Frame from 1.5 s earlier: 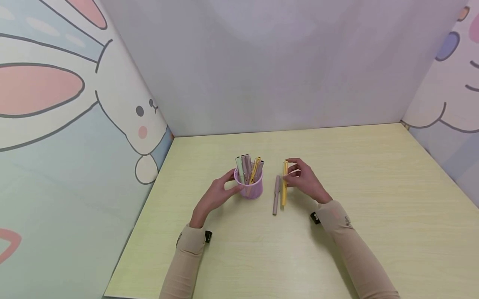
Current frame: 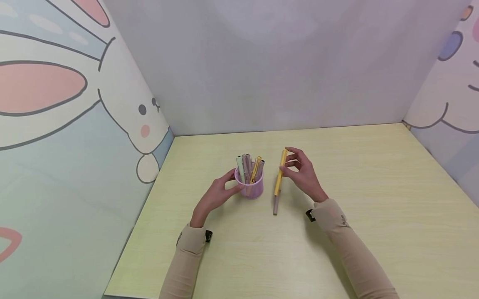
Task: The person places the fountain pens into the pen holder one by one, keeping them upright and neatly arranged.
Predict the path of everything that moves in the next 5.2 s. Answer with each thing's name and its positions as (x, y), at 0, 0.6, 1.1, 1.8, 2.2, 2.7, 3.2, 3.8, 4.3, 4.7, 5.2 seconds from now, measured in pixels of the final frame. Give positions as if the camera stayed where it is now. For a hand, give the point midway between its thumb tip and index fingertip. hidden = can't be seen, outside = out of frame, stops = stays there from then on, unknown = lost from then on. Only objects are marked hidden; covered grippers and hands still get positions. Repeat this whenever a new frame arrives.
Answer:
yellow fountain pen: (280, 173) (277, 171) (273, 169) (270, 165) (270, 164) (268, 163) (258, 176) stops
right hand: (284, 159) (282, 157) (279, 156) (277, 153) (277, 151) (278, 151) (277, 155) (285, 163) (284, 175) (283, 179) (281, 181)

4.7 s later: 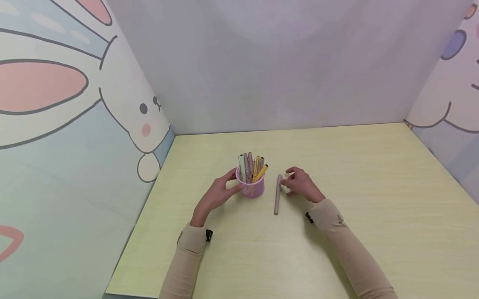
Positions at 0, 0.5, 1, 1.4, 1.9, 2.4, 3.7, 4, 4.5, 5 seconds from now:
pale mauve fountain pen: (278, 195) (278, 195) (277, 195) (278, 195) (279, 195) (281, 193) (283, 173) (283, 168) (282, 164) (279, 160)
right hand: (284, 179) (282, 181) (279, 182) (278, 183) (279, 182) (282, 179) (289, 157) (290, 154) (289, 149) (287, 146)

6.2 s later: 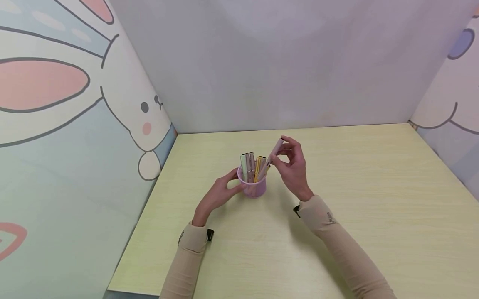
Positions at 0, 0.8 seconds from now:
pale mauve fountain pen: (270, 160) (259, 176)
right hand: (277, 147) (268, 153)

